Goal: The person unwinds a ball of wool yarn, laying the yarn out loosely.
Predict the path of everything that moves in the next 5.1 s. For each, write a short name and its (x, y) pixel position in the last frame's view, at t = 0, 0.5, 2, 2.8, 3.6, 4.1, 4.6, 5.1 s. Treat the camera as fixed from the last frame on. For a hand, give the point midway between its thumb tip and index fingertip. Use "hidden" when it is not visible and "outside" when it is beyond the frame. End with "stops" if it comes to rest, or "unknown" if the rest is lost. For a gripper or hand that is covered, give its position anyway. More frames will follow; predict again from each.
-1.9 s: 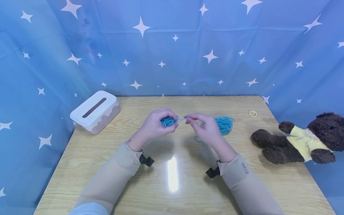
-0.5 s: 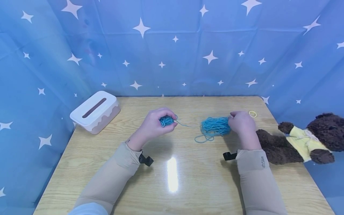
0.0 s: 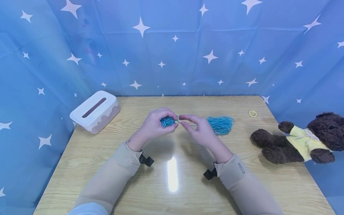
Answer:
right hand: (185, 119) (187, 123) (241, 116) (194, 116) (197, 117) (220, 107) (235, 109) (238, 117)

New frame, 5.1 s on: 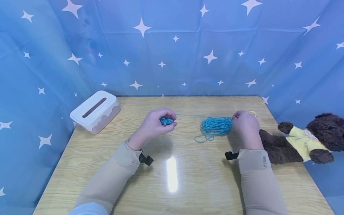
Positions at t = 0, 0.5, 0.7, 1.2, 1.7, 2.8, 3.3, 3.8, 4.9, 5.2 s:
right hand: (238, 118) (203, 110) (190, 116) (188, 121) (216, 106) (240, 118) (192, 117) (191, 124) (236, 110) (241, 115)

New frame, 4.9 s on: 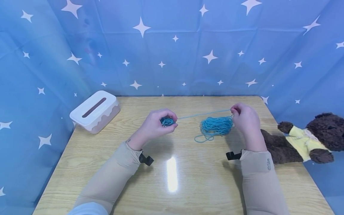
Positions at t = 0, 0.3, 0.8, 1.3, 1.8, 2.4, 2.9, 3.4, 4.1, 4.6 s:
right hand: (236, 109) (241, 115) (234, 115) (188, 117) (186, 123) (207, 111) (231, 99) (251, 99) (235, 118) (196, 115)

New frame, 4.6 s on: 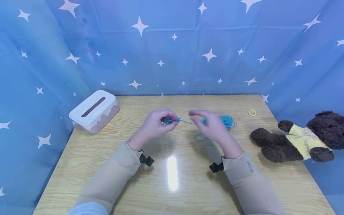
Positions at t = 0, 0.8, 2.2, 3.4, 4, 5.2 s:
right hand: (195, 114) (211, 107) (233, 111) (212, 107) (243, 97) (208, 111)

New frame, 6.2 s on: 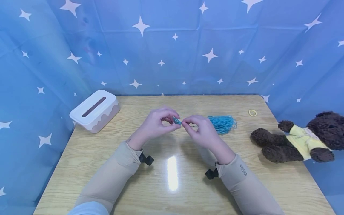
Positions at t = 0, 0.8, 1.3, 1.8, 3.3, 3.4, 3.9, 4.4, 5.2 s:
turquoise wool yarn ball: (177, 121) (176, 123) (178, 124) (182, 125) (179, 123) (180, 122) (178, 122) (178, 121) (183, 126)

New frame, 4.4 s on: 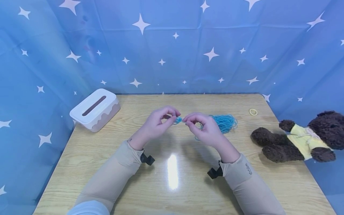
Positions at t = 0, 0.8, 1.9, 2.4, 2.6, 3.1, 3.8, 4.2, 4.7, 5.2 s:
turquoise wool yarn ball: (178, 120) (184, 126) (182, 123) (182, 123) (182, 120) (180, 116) (181, 119) (182, 122) stops
left hand: (181, 119) (183, 126) (184, 126) (180, 122) (179, 121) (182, 117) (186, 121) stops
right hand: (190, 125) (190, 122) (190, 121) (191, 121) (192, 119) (197, 115) (194, 120) (194, 121) (189, 121) (190, 122)

